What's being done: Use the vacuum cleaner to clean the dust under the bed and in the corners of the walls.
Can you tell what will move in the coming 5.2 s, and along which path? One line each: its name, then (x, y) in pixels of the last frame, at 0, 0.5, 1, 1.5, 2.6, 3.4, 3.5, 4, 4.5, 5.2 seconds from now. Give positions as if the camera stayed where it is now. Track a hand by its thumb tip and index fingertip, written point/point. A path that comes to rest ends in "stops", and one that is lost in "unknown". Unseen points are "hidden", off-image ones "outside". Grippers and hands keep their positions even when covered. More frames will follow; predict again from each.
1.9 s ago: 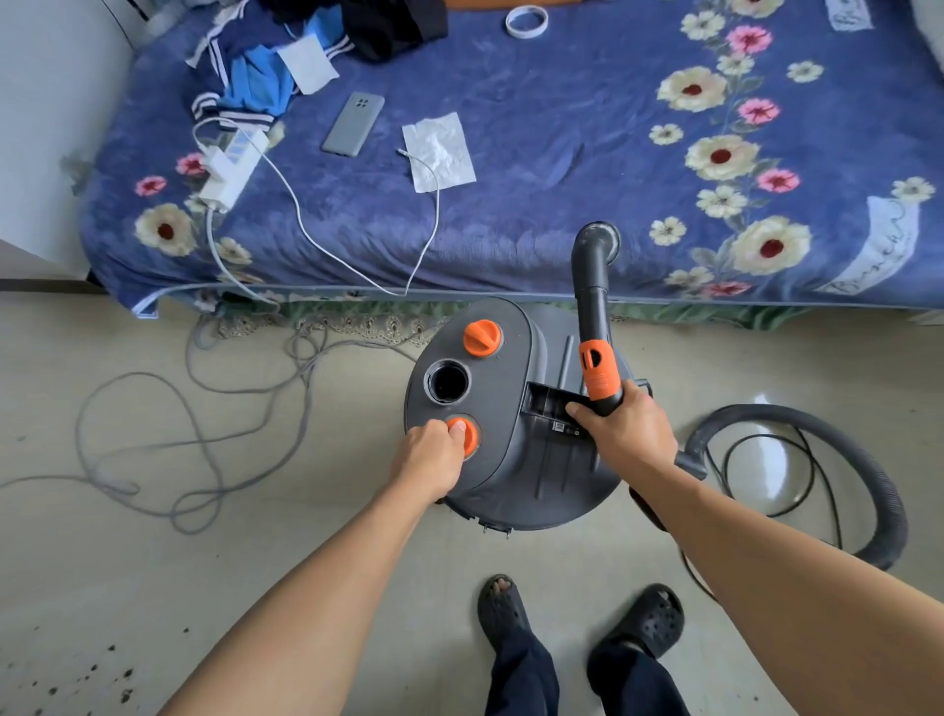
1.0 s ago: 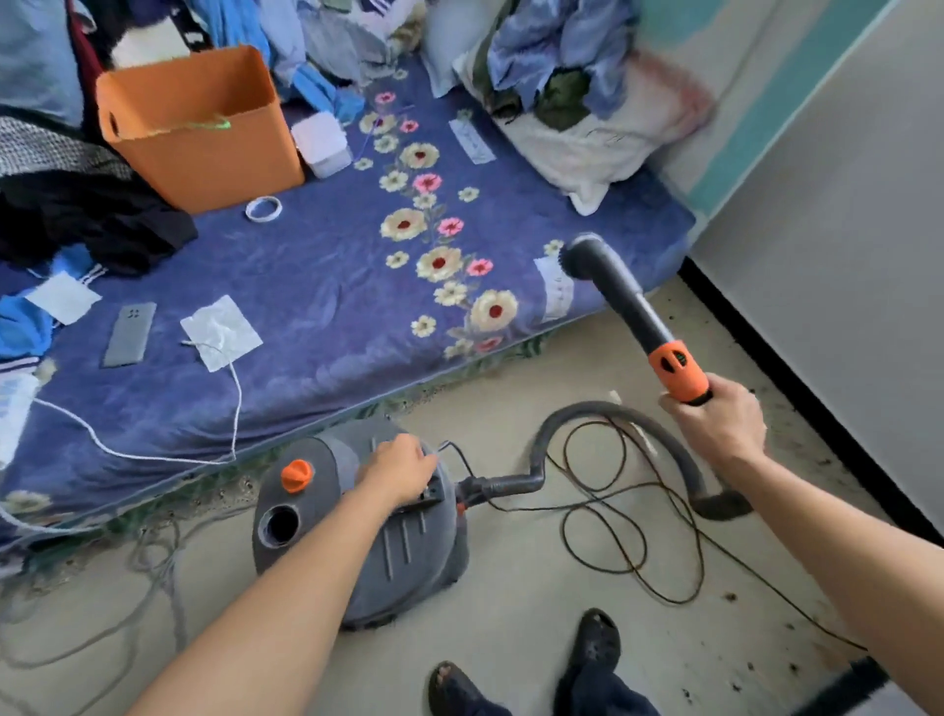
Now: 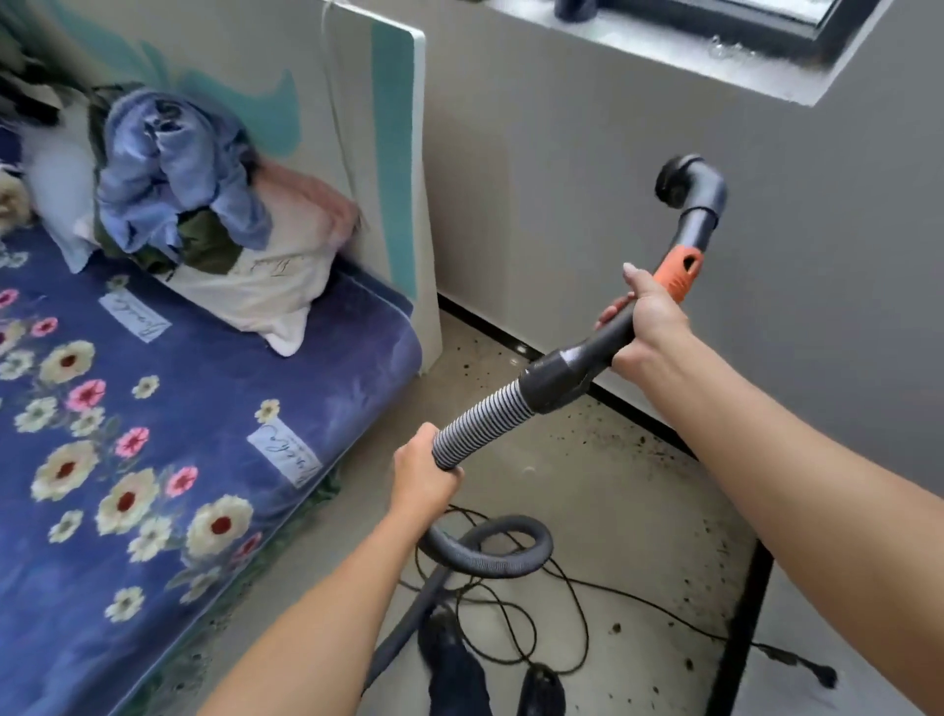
gray vacuum hose with black and orange handle and brush nozzle: (563, 375) (513, 347) (494, 370) (500, 362) (459, 393) (461, 392) (455, 389) (460, 405) (448, 432) (425, 444)
left hand: (455, 467)/(444, 453) (332, 405)/(330, 387) (407, 474)/(409, 457) (479, 438)/(474, 429) (465, 434)/(456, 428) (464, 437)/(458, 430) (458, 433)/(452, 427) (460, 450)/(454, 442) (451, 475)/(444, 469) (438, 482)/(428, 477)
right hand: (619, 267)/(630, 298) (567, 276)/(566, 299) (503, 312)/(508, 320) (488, 332)/(492, 332) (447, 380)/(450, 378) (454, 376)/(456, 374) (445, 374)/(446, 372) (454, 388)/(455, 386) (440, 410)/(441, 409) (416, 423)/(418, 422)

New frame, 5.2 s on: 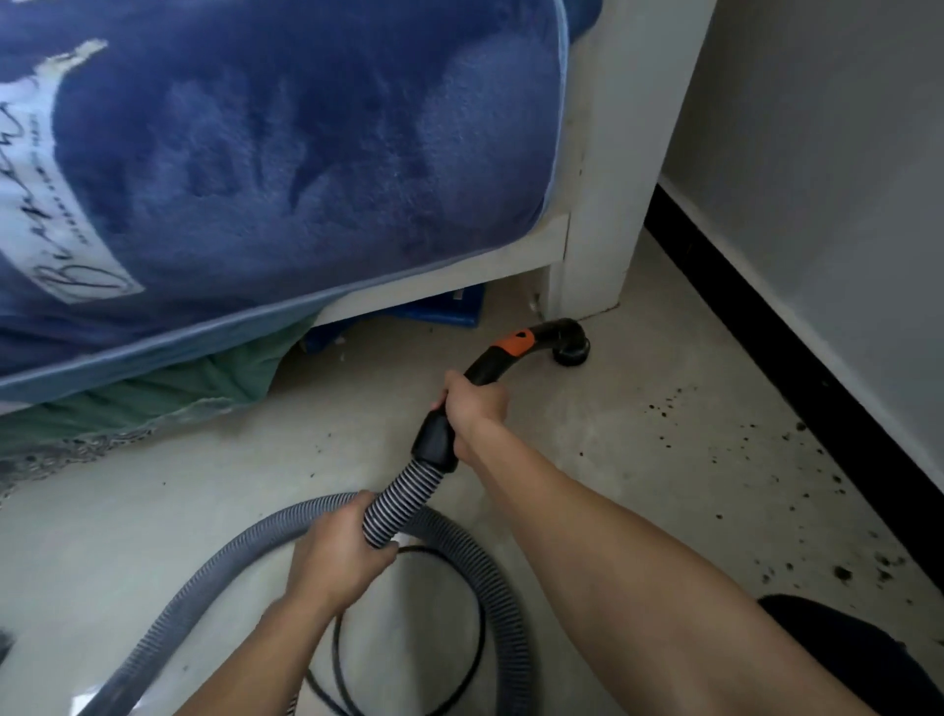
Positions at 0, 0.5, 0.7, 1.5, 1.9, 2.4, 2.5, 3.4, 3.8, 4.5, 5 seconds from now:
gray vacuum hose with black and orange handle and brush nozzle: (435, 440) (362, 469) (466, 443) (431, 452) (386, 479) (362, 527) (400, 519) (512, 480) (503, 491) (591, 508) (509, 496)
left hand: (401, 541)/(390, 513) (325, 561)/(313, 543) (419, 526)/(407, 512) (376, 526)/(354, 507) (330, 546)/(320, 515) (314, 585)/(306, 555) (351, 569)/(341, 545) (489, 570)/(469, 539) (478, 583)/(464, 552) (567, 597)/(573, 539) (470, 594)/(493, 556)
right hand: (446, 384)/(457, 387) (388, 405)/(400, 416) (479, 386)/(488, 397) (489, 391)/(490, 395) (451, 422)/(455, 424) (440, 476)/(449, 480) (479, 475)/(490, 480) (560, 402)/(580, 412) (540, 410)/(557, 417) (627, 431)/(651, 443) (541, 414)/(568, 426)

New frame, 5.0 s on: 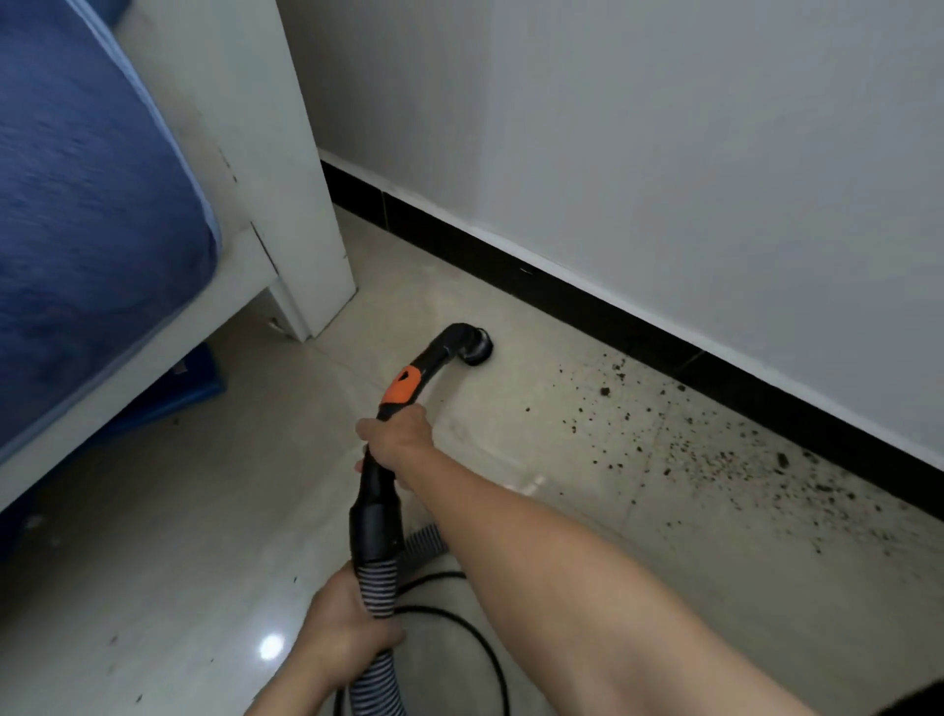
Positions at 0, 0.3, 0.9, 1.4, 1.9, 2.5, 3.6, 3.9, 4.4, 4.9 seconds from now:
gray vacuum hose with black and orange handle and brush nozzle: (376, 521) (360, 552) (406, 619) (492, 589) (549, 656) (661, 630) outside outside outside (797, 616)
left hand: (398, 638)/(396, 584) (374, 672)/(369, 627) (362, 715)/(345, 667) (456, 461)/(434, 465) (560, 456)/(545, 474) (565, 529)/(559, 506) (462, 545)/(461, 503) (669, 670)/(756, 619) (623, 651)/(624, 634) (643, 613)/(647, 586)
right hand: (356, 427)/(387, 419) (353, 452)/(378, 445) (354, 544)/(363, 537) (495, 652)/(503, 612) outside/(553, 654) outside/(693, 674) outside outside outside (879, 578)/(888, 594)

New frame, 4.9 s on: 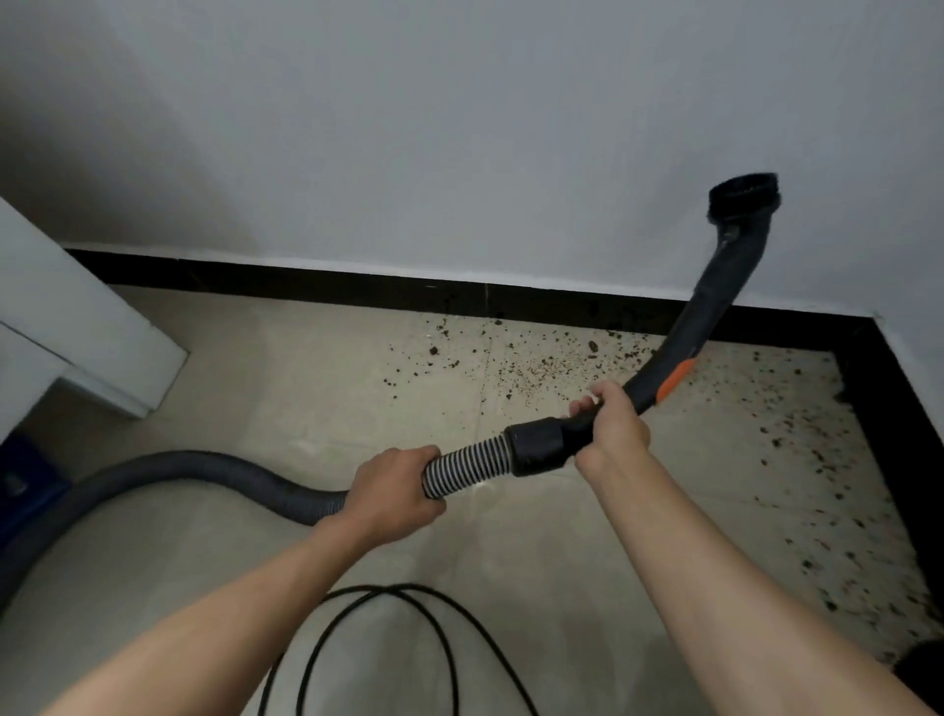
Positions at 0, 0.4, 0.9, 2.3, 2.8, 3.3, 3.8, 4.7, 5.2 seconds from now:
gray vacuum hose with black and orange handle and brush nozzle: (543, 443) (470, 464) (422, 441) (288, 462) (326, 418) (299, 422) (318, 502) (258, 555) (225, 584)
left hand: (440, 498)/(436, 476) (370, 550)/(366, 536) (349, 571)/(343, 554) (275, 505)/(268, 475) (324, 456)/(316, 435) (304, 455)/(290, 436) (308, 543)/(310, 513) (264, 598)/(254, 575) (229, 629)/(226, 603)
right hand: (586, 387)/(591, 395) (515, 381)/(519, 398) (505, 324)/(473, 349) (312, 402)/(318, 409) (332, 382)/(336, 384) (307, 384)/(309, 385) (337, 461)/(345, 461) (267, 500)/(277, 497) (224, 520)/(237, 522)

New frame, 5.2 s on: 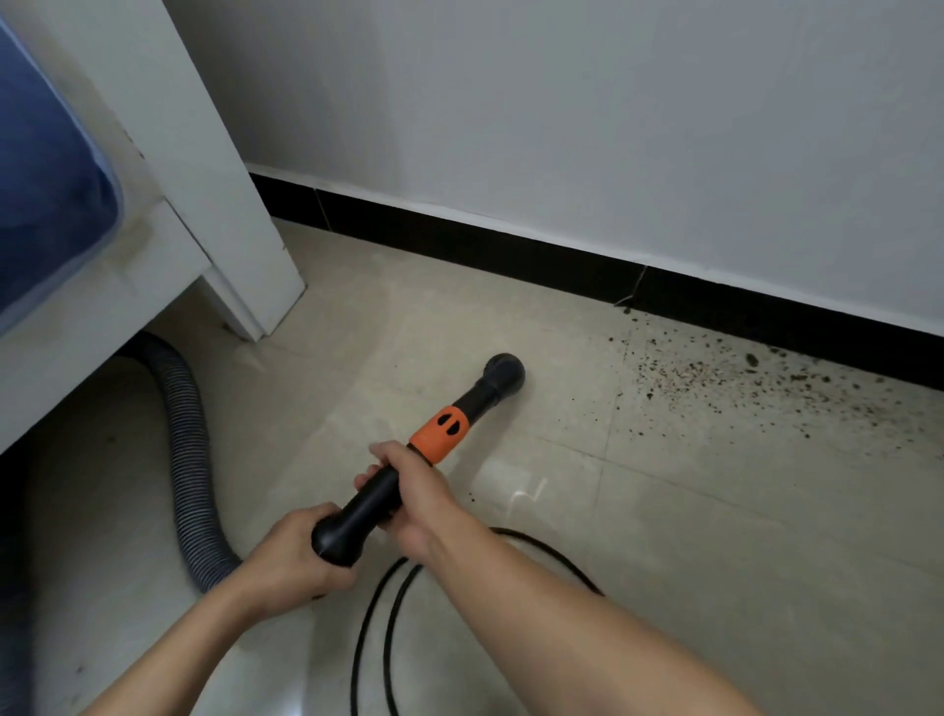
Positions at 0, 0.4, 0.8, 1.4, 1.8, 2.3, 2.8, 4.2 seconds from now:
gray vacuum hose with black and orange handle and brush nozzle: (351, 528) (189, 688) (348, 589) (468, 479) (567, 444) (544, 412) (556, 493) (379, 563)
left hand: (350, 581)/(345, 551) outside/(179, 711) (313, 654)/(330, 618) (454, 526)/(452, 499) (554, 486)/(548, 450) (512, 456)/(511, 434) (524, 560)/(524, 531) (289, 609)/(318, 566)
right hand: (359, 457)/(371, 463) (196, 632)/(218, 624) (363, 545)/(367, 549) (487, 440)/(496, 442) (594, 404)/(604, 409) (596, 355)/(602, 357) (591, 416)/(603, 417) (460, 495)/(465, 513)

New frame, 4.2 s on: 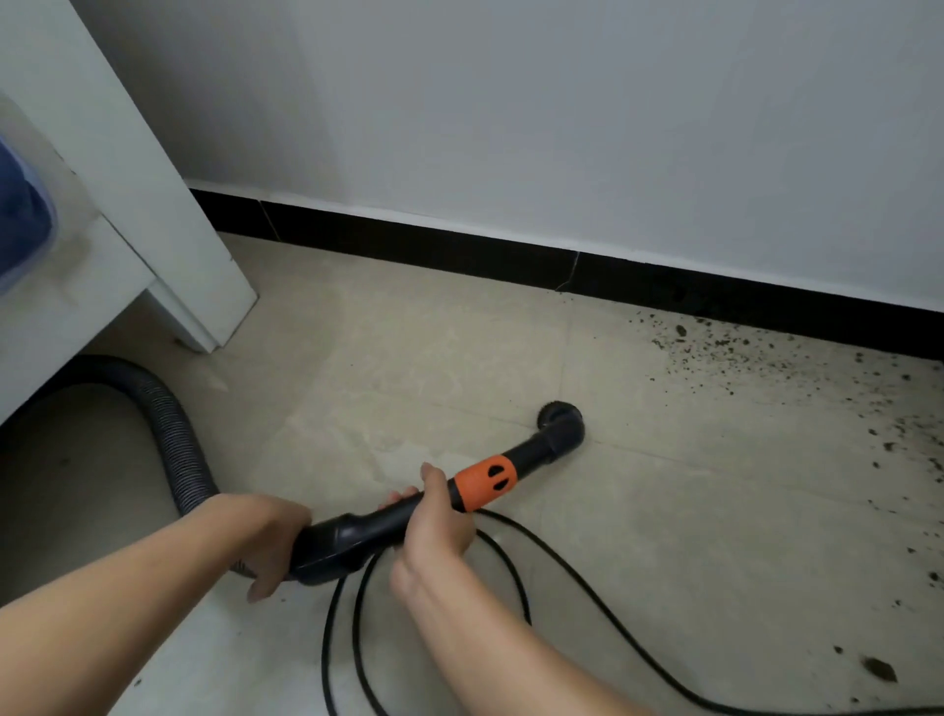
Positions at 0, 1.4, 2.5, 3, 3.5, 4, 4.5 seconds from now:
gray vacuum hose with black and orange handle and brush nozzle: (339, 543) (560, 429) (507, 452) (501, 460) (458, 486) (510, 443) (568, 392)
left hand: (254, 596)/(282, 557) (503, 517)/(499, 481) (407, 528)/(413, 498) (388, 506)/(403, 481) (337, 546)/(356, 515) (396, 458)/(409, 447) (454, 419)/(461, 403)
right hand: (411, 471)/(418, 487) (566, 363)/(571, 365) (528, 391)/(537, 392) (539, 406)/(548, 408) (497, 423)/(505, 427) (557, 402)/(566, 407) (604, 355)/(612, 361)

